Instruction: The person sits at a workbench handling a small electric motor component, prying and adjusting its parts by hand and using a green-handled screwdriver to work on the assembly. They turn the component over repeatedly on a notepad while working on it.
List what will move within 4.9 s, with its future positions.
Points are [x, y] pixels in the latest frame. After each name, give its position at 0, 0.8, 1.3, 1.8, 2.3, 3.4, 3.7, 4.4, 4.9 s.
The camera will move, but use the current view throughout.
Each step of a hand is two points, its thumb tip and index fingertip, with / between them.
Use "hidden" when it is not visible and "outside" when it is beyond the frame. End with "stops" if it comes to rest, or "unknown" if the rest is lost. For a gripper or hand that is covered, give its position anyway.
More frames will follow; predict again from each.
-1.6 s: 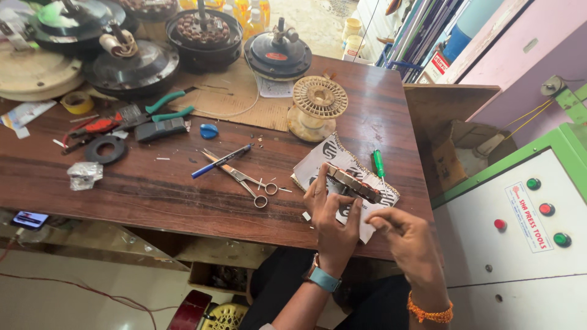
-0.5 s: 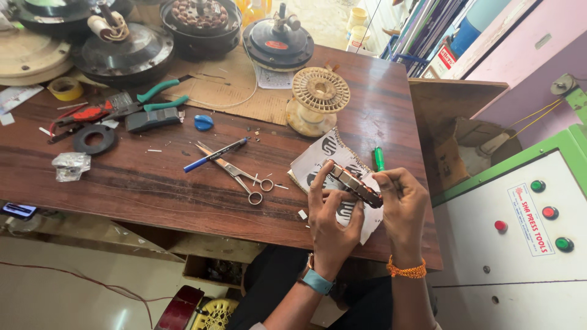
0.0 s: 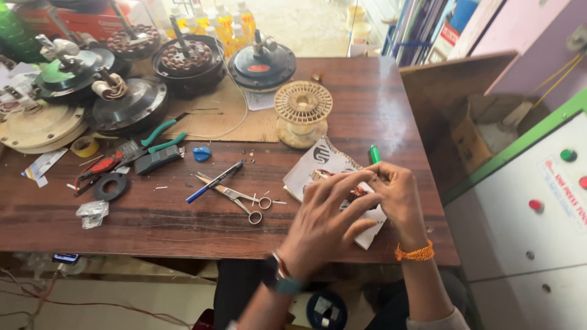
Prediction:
copper-wound motor stator: [347, 188] [326, 182] [331, 190] [330, 191] [332, 189] [330, 189] [342, 195] [334, 191] [334, 191]
left hand: [366, 219]/[369, 195] [326, 202]/[339, 189] [332, 207]/[322, 204] [332, 201]/[321, 199] [332, 199]/[334, 175] [330, 202]/[334, 182] [342, 222]/[347, 216] [334, 206]/[329, 199] [336, 198]/[341, 184]
right hand: [361, 172]/[360, 174] [333, 216]/[335, 211] [357, 218]/[356, 214] [346, 173]/[348, 172] [355, 193]/[359, 188] [346, 211]/[345, 204] [345, 226]/[346, 219] [344, 175]/[345, 172] [359, 205]/[361, 200]

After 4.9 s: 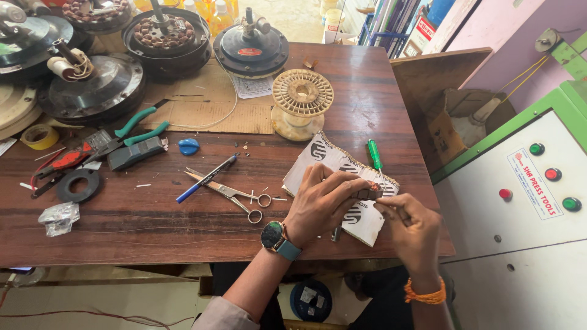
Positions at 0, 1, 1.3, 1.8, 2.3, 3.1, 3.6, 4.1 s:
copper-wound motor stator: [358, 191] [359, 194] [363, 195] [363, 193] [360, 191] [357, 191] [363, 193] [370, 195]
left hand: [359, 198]/[367, 183] [363, 220]/[377, 215] [363, 210]/[353, 209] [364, 211]/[367, 192] [357, 199]/[370, 170] [356, 201]/[365, 182] [362, 214]/[380, 206] [369, 225]/[376, 221]
right hand: [380, 204]/[381, 199] [365, 226]/[368, 219] [385, 215]/[385, 210] [373, 175]/[371, 173] [386, 183]/[387, 182] [387, 189]/[388, 185] [365, 230]/[365, 224] [376, 240]/[376, 234]

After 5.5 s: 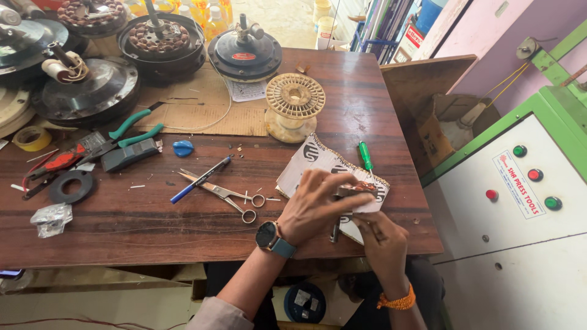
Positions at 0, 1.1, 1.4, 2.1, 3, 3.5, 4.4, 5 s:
left hand: [352, 210]/[371, 199] [359, 209]/[367, 184] [353, 199]/[364, 186] [356, 213]/[351, 211] [360, 202]/[367, 186] [355, 217]/[374, 212] [361, 212]/[360, 196] [356, 201]/[366, 185]
right hand: [359, 218]/[359, 213] [370, 175]/[370, 173] [379, 203]/[380, 199] [375, 229]/[375, 221] [386, 198]/[387, 195] [359, 229]/[360, 223] [367, 174]/[366, 172] [377, 216]/[377, 212]

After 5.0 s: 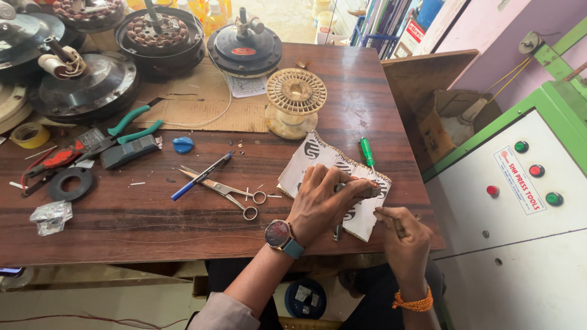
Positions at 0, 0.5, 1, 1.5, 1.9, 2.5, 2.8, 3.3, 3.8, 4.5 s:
left hand: [359, 197]/[370, 181] [358, 198]/[367, 183] [360, 214]/[357, 212] [354, 203]/[350, 204] [362, 201]/[375, 181] [357, 198]/[372, 187] [363, 215]/[384, 210] [365, 206]/[359, 204] [371, 208]/[376, 184] [361, 211]/[381, 205]
right hand: [379, 212]/[380, 208] [371, 221]/[372, 217] [376, 230]/[375, 222] [366, 175]/[366, 173] [378, 175]/[377, 172] [372, 227]/[370, 221] [370, 234]/[371, 227] [382, 195]/[384, 190] [379, 177]/[379, 176] [362, 219]/[367, 213]

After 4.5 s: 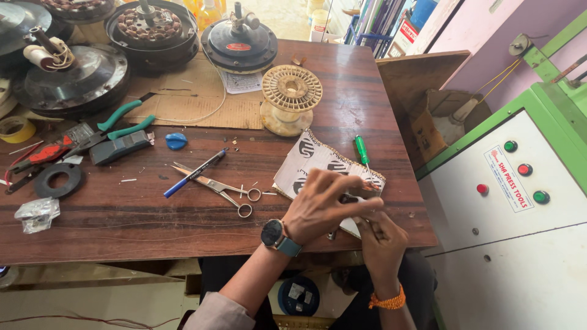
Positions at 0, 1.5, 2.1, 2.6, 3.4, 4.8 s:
left hand: [356, 208]/[375, 202] [363, 201]/[365, 183] [361, 204]/[353, 181] [360, 206]/[359, 189] [362, 204]/[364, 183] [364, 211]/[353, 209]
right hand: [356, 216]/[361, 210] [363, 158]/[366, 158] [367, 162]/[370, 162] [377, 164]/[379, 164] [374, 163]/[375, 166] [387, 226]/[386, 222]

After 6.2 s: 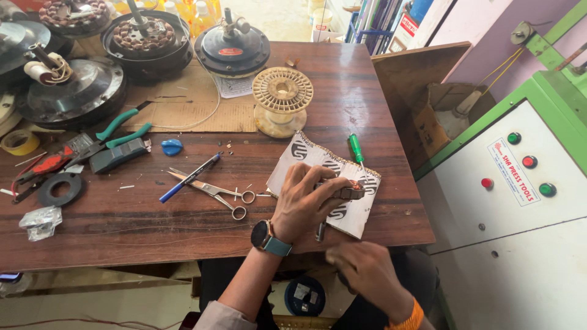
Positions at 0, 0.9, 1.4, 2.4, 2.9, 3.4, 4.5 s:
copper-wound motor stator: [340, 190] [336, 182] [334, 178] [336, 175] [339, 175] [340, 174] [328, 170]
green-handled screwdriver: [358, 155] [355, 148] [396, 139] [390, 200] [383, 215] [381, 203] [414, 186]
left hand: [344, 200]/[347, 182] [341, 205]/[346, 178] [337, 199]/[339, 171] [341, 196]/[344, 168] [340, 194]/[343, 171] [338, 193]/[341, 166] [331, 188]/[336, 161]
right hand: [334, 261]/[334, 257] [352, 155]/[358, 134] [391, 147]/[388, 140] [365, 193]/[387, 185] [358, 201]/[383, 201] [353, 197]/[366, 189] [390, 181]/[396, 173]

